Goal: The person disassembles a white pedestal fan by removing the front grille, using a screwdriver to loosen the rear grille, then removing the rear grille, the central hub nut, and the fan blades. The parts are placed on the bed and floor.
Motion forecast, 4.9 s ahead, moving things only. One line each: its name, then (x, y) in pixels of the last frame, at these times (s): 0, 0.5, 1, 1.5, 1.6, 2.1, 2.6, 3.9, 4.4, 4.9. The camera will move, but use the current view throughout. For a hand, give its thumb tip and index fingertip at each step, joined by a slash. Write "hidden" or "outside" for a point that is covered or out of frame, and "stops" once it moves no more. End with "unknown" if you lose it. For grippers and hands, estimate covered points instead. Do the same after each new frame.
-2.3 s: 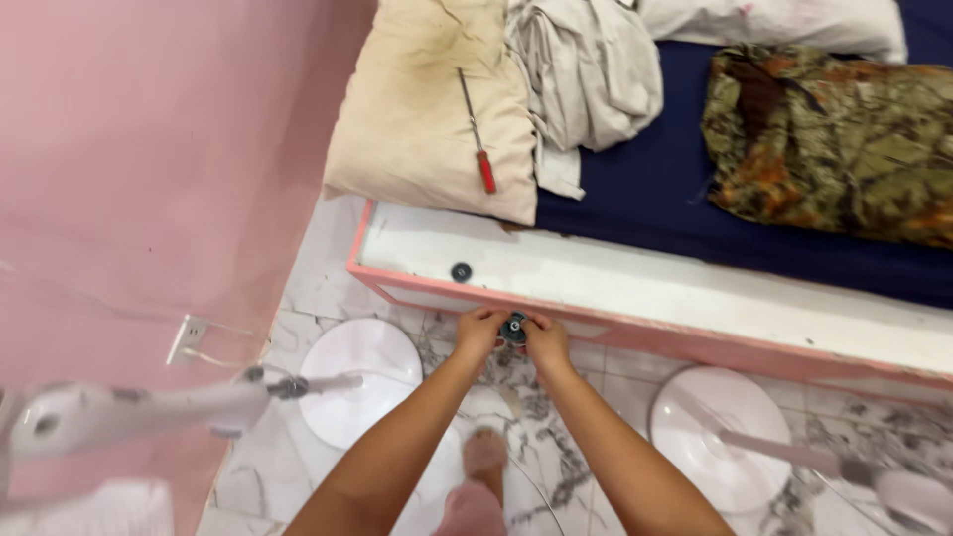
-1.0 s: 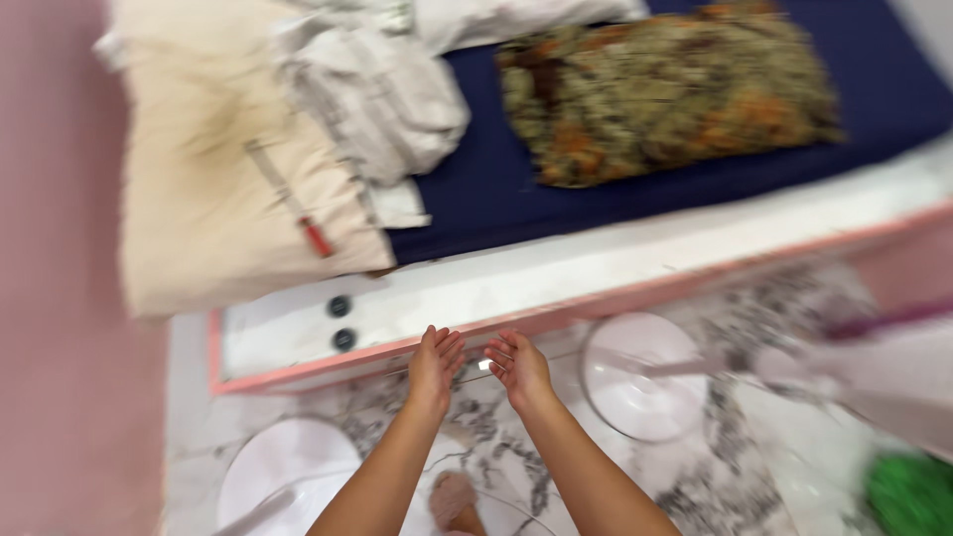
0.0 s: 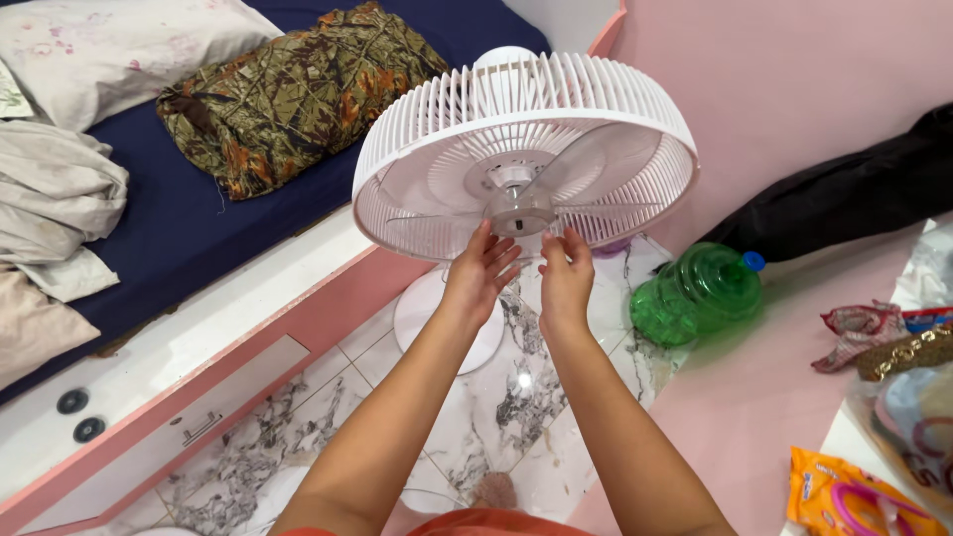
clear plastic fan blade: (520, 213) (522, 211) (523, 216) (522, 221) (522, 222) (525, 249) (505, 280) (422, 311) (400, 315) (397, 315)
left hand: (483, 225)/(501, 236) (493, 210)/(517, 228) (502, 213)/(516, 226) (503, 217)/(514, 232) (502, 220)/(514, 235) (504, 243)/(516, 254) (483, 276)/(500, 285) (391, 309)/(410, 319) (367, 314)/(389, 322) (363, 314)/(386, 323)
right hand: (549, 238)/(561, 232) (540, 210)/(534, 215) (546, 207)/(533, 220) (547, 214)/(539, 226) (547, 216)/(538, 228) (550, 241)/(543, 251) (527, 278)/(527, 288) (555, 244)/(549, 236) (530, 219)/(523, 222) (529, 215)/(522, 219)

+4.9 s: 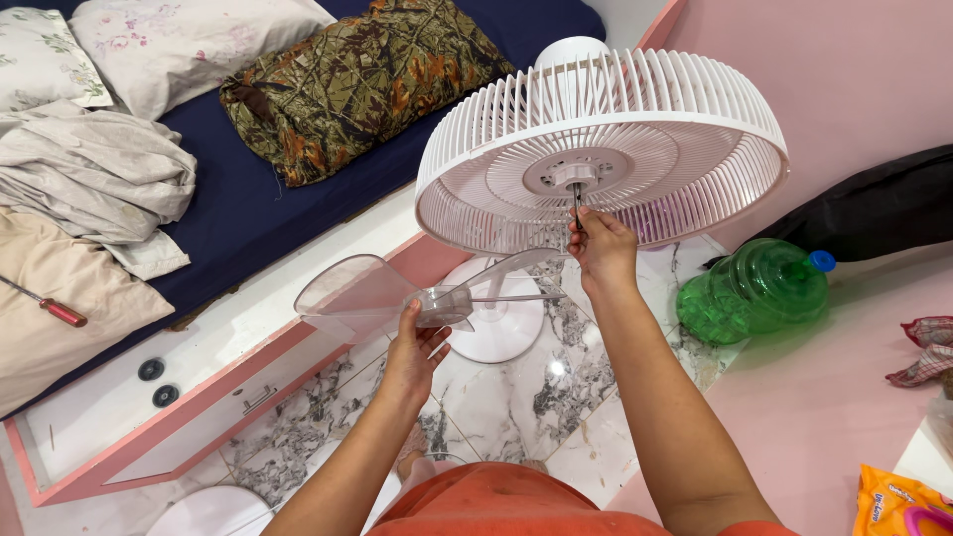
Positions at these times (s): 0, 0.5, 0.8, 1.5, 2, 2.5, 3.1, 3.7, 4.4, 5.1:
clear plastic fan blade: (444, 305) (440, 305) (441, 305) (435, 306) (436, 308) (397, 320) (354, 333) (285, 333) (254, 306) (233, 285)
left hand: (412, 304)/(432, 313) (409, 303)/(430, 314) (410, 303)/(432, 314) (406, 305)/(426, 316) (407, 307)/(428, 318) (372, 322)/(389, 330) (330, 341)/(353, 351) (278, 351)/(310, 361) (244, 328)/(289, 326) (239, 314)/(264, 317)
right hand: (581, 209)/(574, 213) (592, 220)/(575, 219) (572, 223)/(573, 222) (584, 219)/(574, 224) (588, 218)/(568, 225) (587, 220)/(588, 228) (522, 283)/(505, 301) (369, 293)/(355, 313) (283, 300)/(291, 304) (323, 310)/(334, 316)

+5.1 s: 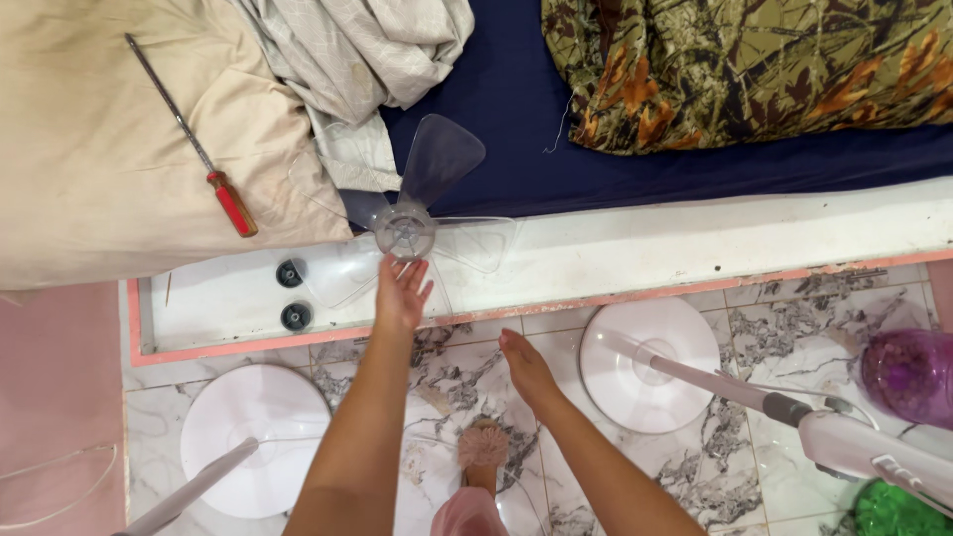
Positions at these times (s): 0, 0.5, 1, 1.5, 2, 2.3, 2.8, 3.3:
left hand: (387, 256)/(409, 260) (386, 228)/(403, 244) (465, 279)/(478, 284) (625, 395)/(626, 393) (858, 499)/(842, 476) outside/(892, 514) outside/(859, 492) outside
right hand: (502, 341)/(503, 333) (524, 354)/(521, 347) (592, 368)/(579, 355) (781, 462)/(791, 474) (800, 443)/(822, 442) outside outside outside

